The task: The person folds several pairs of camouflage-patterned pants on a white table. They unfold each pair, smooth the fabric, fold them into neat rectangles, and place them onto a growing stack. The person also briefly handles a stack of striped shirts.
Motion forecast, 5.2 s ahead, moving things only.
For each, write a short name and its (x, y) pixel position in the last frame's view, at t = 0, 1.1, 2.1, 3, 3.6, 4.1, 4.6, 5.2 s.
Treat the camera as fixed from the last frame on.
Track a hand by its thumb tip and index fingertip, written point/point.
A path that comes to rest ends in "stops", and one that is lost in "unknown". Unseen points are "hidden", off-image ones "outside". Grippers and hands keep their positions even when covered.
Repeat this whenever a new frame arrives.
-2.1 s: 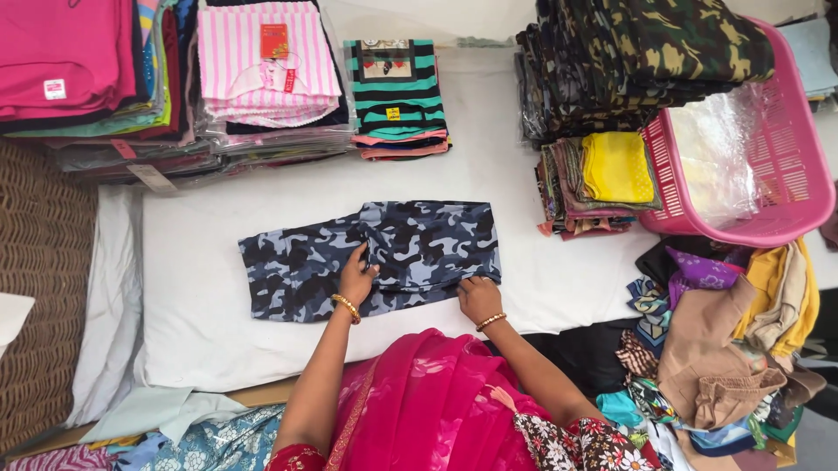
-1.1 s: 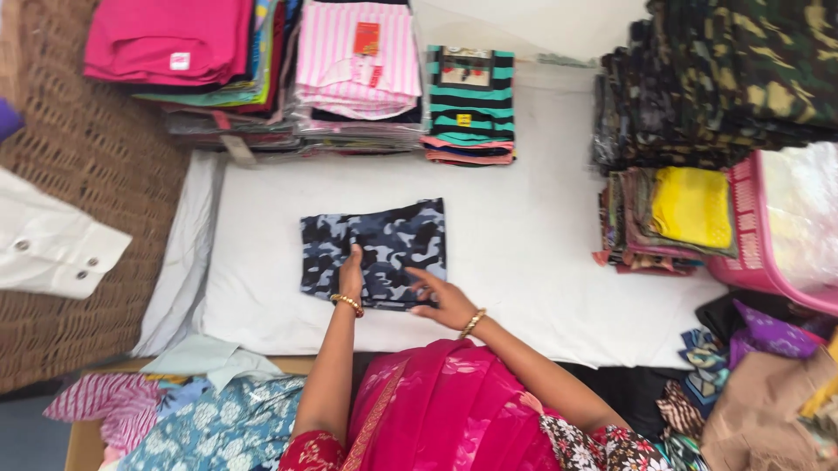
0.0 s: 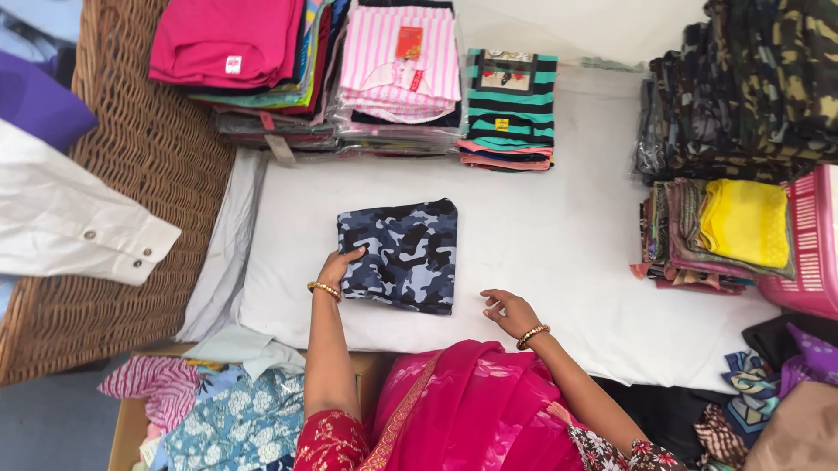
blue camouflage pants: (399, 255) (436, 259) (435, 251) (431, 247) (425, 260) (430, 256) (477, 272) (509, 247)
left hand: (364, 247)/(362, 247) (404, 287)/(383, 271) (458, 302)/(453, 274) (463, 305)/(461, 277) (404, 289)/(389, 286) (412, 280)/(405, 267) (444, 272)/(446, 254) (470, 265)/(465, 238)
right hand: (485, 311)/(482, 294) (478, 293)/(490, 279) (481, 263)/(481, 246) (477, 234)/(484, 207) (457, 288)/(476, 271) (463, 284)/(461, 270) (509, 283)/(502, 263) (530, 285)/(537, 258)

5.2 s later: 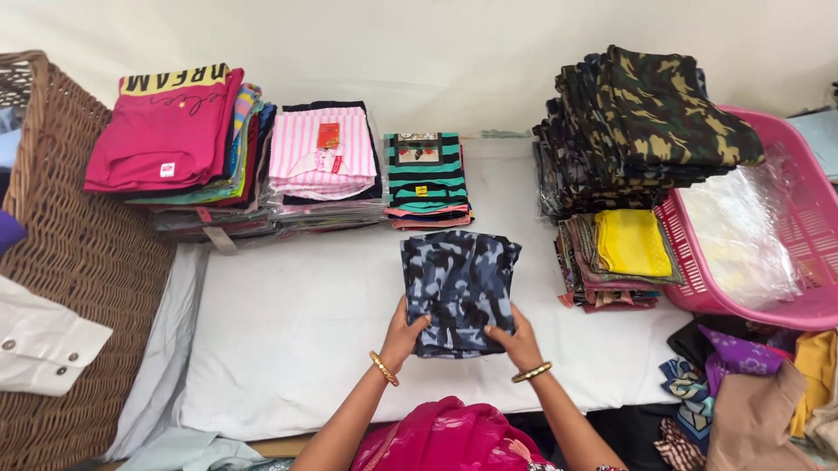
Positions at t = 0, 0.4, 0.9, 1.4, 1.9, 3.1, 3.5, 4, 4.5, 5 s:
blue camouflage pants: (458, 293) (454, 317) (443, 317) (443, 317) (443, 317) (443, 317) (443, 317) (443, 317) (443, 317) (419, 302)
stack of teal and black striped shirts: (427, 179) (427, 179) (427, 179) (427, 179) (418, 178) (424, 230) (306, 284) (228, 266) (241, 281) (213, 287)
left hand: (428, 316)/(421, 292) (421, 353)/(402, 335) (388, 299)/(376, 293) (390, 225)/(381, 229) (395, 214)/(378, 236) (394, 249)/(390, 248) (269, 301)/(268, 294) (192, 291)/(181, 283) (207, 311)/(199, 307) (327, 334)/(302, 330)
right hand: (486, 327)/(489, 301) (481, 354)/(493, 337) (481, 289)/(493, 274) (458, 214)/(478, 210) (452, 206)/(468, 210) (473, 249)/(467, 245) (363, 280)/(360, 279) (265, 296)/(278, 277) (273, 302)/(290, 285) (429, 319)/(445, 297)

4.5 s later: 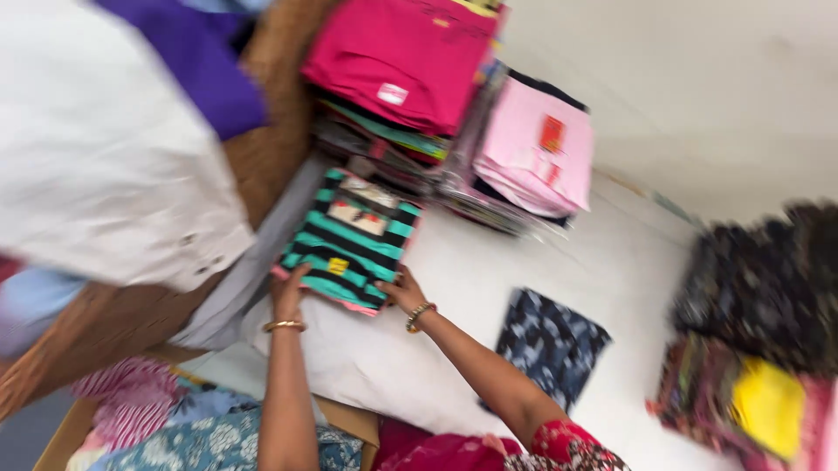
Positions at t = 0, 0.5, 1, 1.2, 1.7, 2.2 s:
blue camouflage pants: (547, 351) (555, 362) (560, 361) (617, 329) (655, 244) (631, 240)
stack of teal and black striped shirts: (350, 241) (313, 229) stops
left hand: (310, 266)/(295, 250) (420, 341)/(395, 325) (513, 365)/(502, 347) (584, 316)/(576, 295) (620, 266)/(608, 235) (573, 282)/(565, 258)
right hand: (380, 283)/(394, 264) (535, 378)/(561, 364) (548, 392)/(548, 375) (621, 340)/(621, 326) (666, 291)/(689, 284) (618, 307)/(646, 288)

